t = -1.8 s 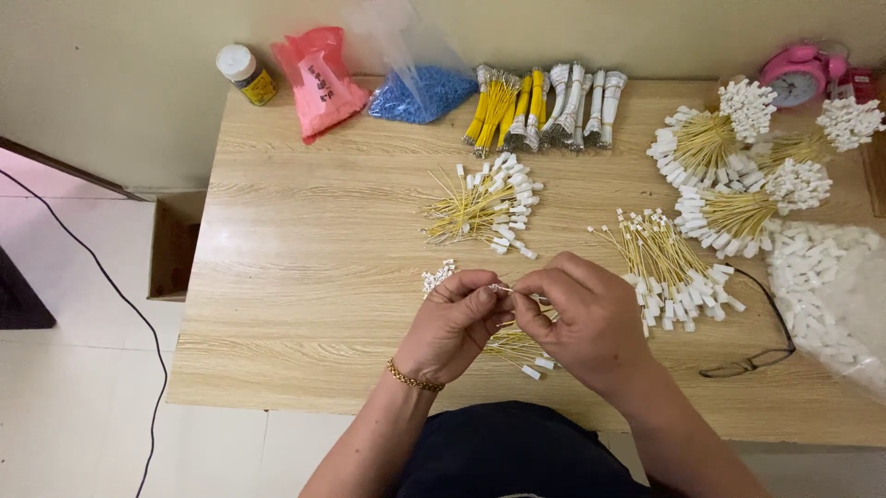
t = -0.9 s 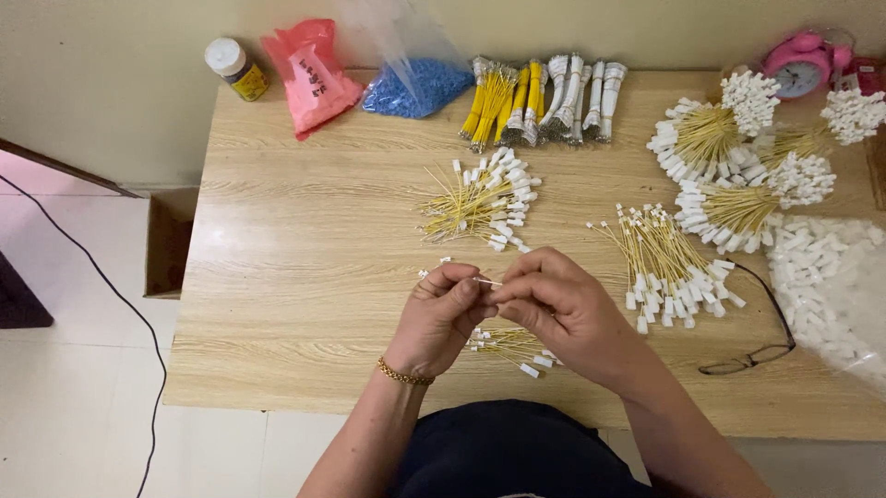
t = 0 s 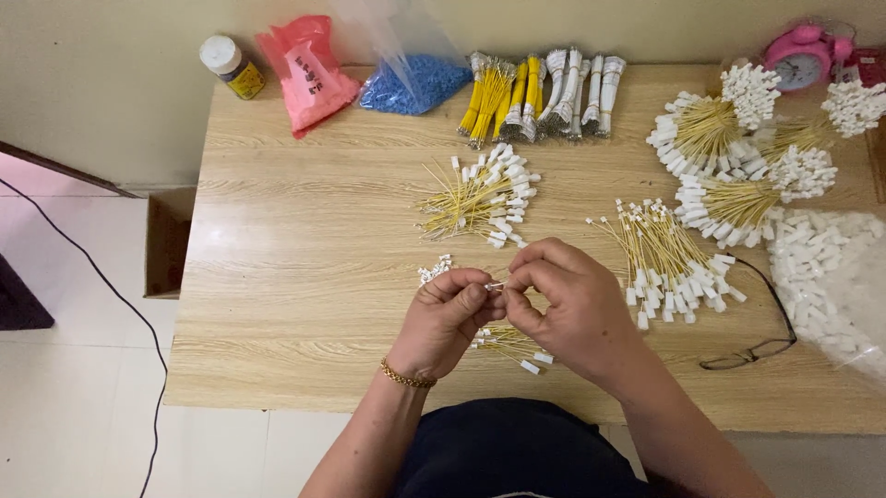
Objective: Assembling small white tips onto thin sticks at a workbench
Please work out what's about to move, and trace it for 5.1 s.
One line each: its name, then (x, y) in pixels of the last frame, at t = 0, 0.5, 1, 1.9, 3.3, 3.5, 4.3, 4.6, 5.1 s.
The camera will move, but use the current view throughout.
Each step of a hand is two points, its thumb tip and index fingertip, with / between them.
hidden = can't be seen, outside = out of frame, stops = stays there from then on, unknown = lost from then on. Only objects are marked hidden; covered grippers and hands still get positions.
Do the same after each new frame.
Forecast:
yellow wire pair with white plug: hidden hidden hidden (471, 163) (522, 322) (528, 294) (524, 284) (527, 292) (539, 280)
left hand: (480, 288)/(486, 279) (482, 287)/(486, 278) (486, 293)/(489, 286) (480, 156)/(470, 160) (474, 346)/(476, 348) (456, 299)/(449, 293) (454, 264)/(450, 254) (449, 261)/(448, 256) (454, 256)/(451, 251)
right hand: (509, 283)/(515, 297) (503, 275)/(508, 288) (498, 296)/(505, 294) (521, 264)/(521, 250) (488, 331)/(489, 333) (505, 295)/(506, 297) (497, 283)/(495, 282) (500, 294)/(498, 292) (512, 280)/(513, 277)

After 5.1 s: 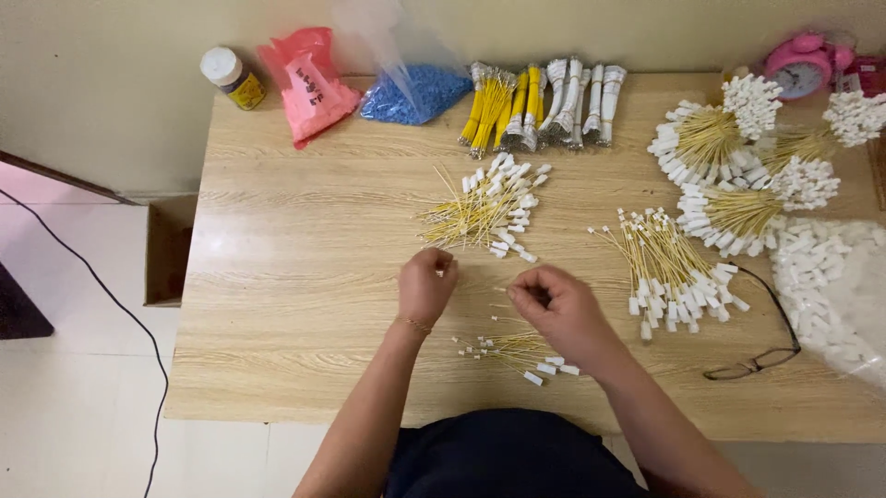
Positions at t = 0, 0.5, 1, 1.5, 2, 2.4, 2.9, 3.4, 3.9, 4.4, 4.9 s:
yellow wire pair with white plug: (540, 295) (540, 302) (548, 303) (548, 300) (545, 303) (540, 302) (538, 300) (531, 293) (535, 289) (542, 299) (540, 323)
left hand: (454, 267)/(451, 262) (489, 296)/(487, 286) (486, 293)/(490, 284) (487, 289)/(493, 278) (489, 290)/(494, 280) (492, 292)/(494, 281) (494, 289)/(496, 281) (481, 278)/(486, 270) (485, 283)/(490, 275) (492, 295)/(494, 286) (463, 203)/(452, 209)
right hand: (513, 295)/(514, 291) (512, 296)/(516, 303) (517, 291)/(516, 299) (516, 289)/(517, 299) (525, 285)/(521, 300) (522, 284)/(519, 299) (512, 287)/(509, 292) (511, 287)/(510, 291) (519, 280)/(521, 294) (505, 289)/(508, 298) (501, 311)/(511, 307)

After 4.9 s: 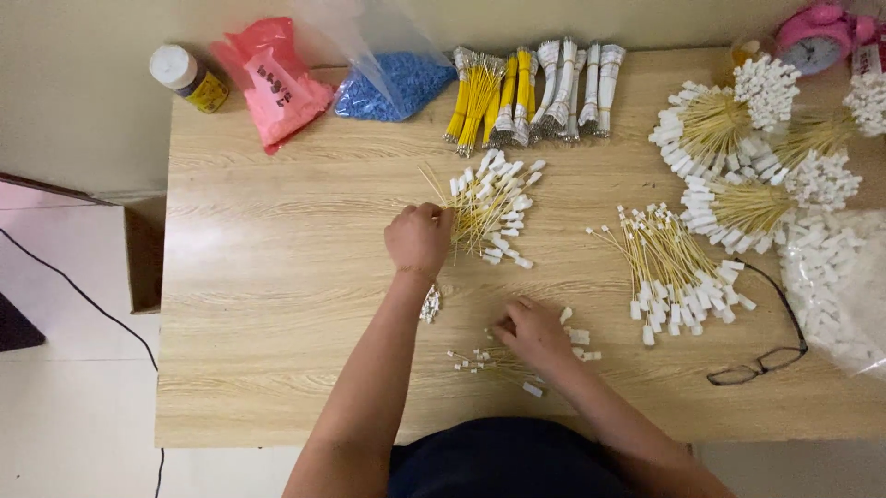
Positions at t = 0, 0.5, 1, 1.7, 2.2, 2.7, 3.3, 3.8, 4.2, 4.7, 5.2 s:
yellow wire pair with white plug: (438, 194) (438, 171) (432, 253) (524, 328) (506, 335) (534, 298) (532, 309) (541, 348) (551, 343) (547, 337) (540, 335)
left hand: (450, 210)/(438, 216) (442, 191)/(434, 191) (445, 261)/(444, 267) (466, 338)/(465, 331) (456, 332)/(457, 324) (433, 289)/(423, 283) (431, 282)/(427, 280) (468, 308)/(478, 291) (474, 324)/(484, 307) (473, 317)/(483, 302) (487, 317)/(494, 301)
right hand: (495, 325)/(506, 318) (500, 308)/(501, 295) (485, 293)/(479, 268) (583, 351)/(569, 331) (468, 337)/(465, 335) (500, 299)/(498, 295) (492, 315)/(494, 308) (510, 342)/(514, 351) (524, 348)/(518, 369) (527, 334)/(517, 357) (523, 332)/(518, 351)

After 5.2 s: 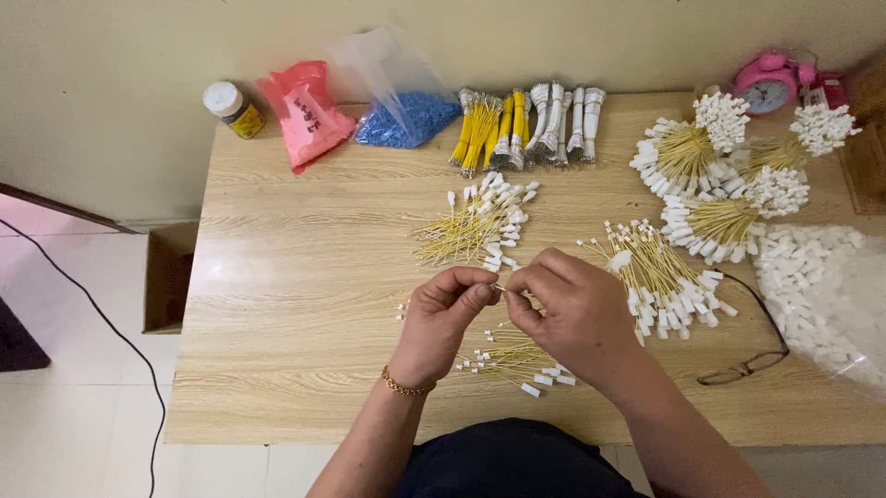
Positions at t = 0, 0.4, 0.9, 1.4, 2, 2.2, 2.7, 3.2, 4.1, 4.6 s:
yellow wire pair with white plug: (534, 296) (529, 285) (526, 292) (529, 288) (527, 288) (525, 290) (526, 291) (521, 320) (515, 329) (515, 329)
yellow wire pair with white plug: hidden hidden hidden hidden hidden hidden hidden (493, 250) (500, 252) (538, 283)
left hand: (489, 286)/(495, 275) (479, 279)/(485, 270) (476, 281)/(483, 272) (474, 281)/(482, 272) (479, 284)/(484, 274) (479, 283)/(485, 273) (485, 285)/(489, 276) (490, 312)/(492, 307) (487, 278)/(481, 253) (478, 296)/(482, 293)
right hand: (518, 283)/(514, 295) (503, 278)/(499, 278) (508, 291)/(508, 289) (506, 285)/(511, 288) (509, 285)/(515, 291) (506, 282)/(513, 293) (505, 280)/(512, 290) (503, 311)/(509, 314) (534, 264)/(534, 252) (596, 289)/(590, 270)

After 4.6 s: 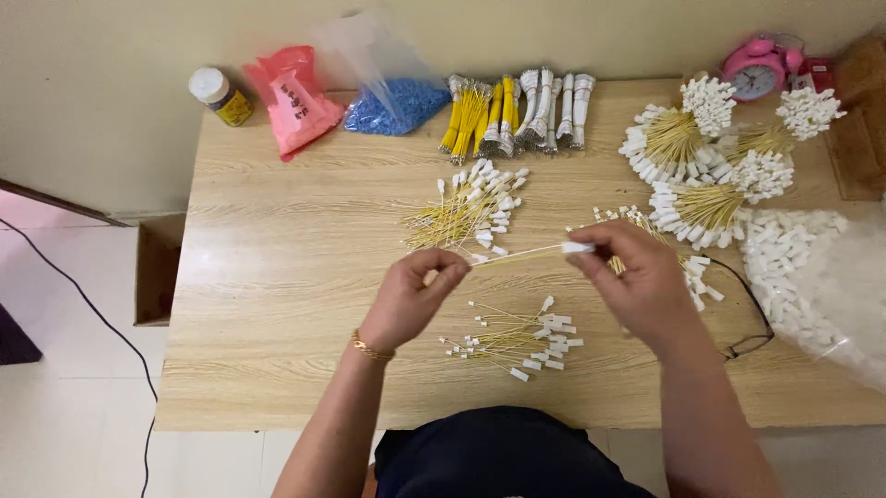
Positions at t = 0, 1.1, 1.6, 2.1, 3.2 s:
yellow wire pair with white plug: (523, 255) (520, 265) (517, 264) (526, 279) (516, 276)
left hand: (465, 268)/(469, 267) (426, 278)/(422, 273) (430, 282)/(431, 281) (426, 282)/(422, 276) (419, 269)/(411, 272)
right hand: (579, 258)/(573, 239) (495, 264)/(493, 264) (491, 267)/(491, 261) (500, 278)/(498, 276) (489, 279)/(487, 277)

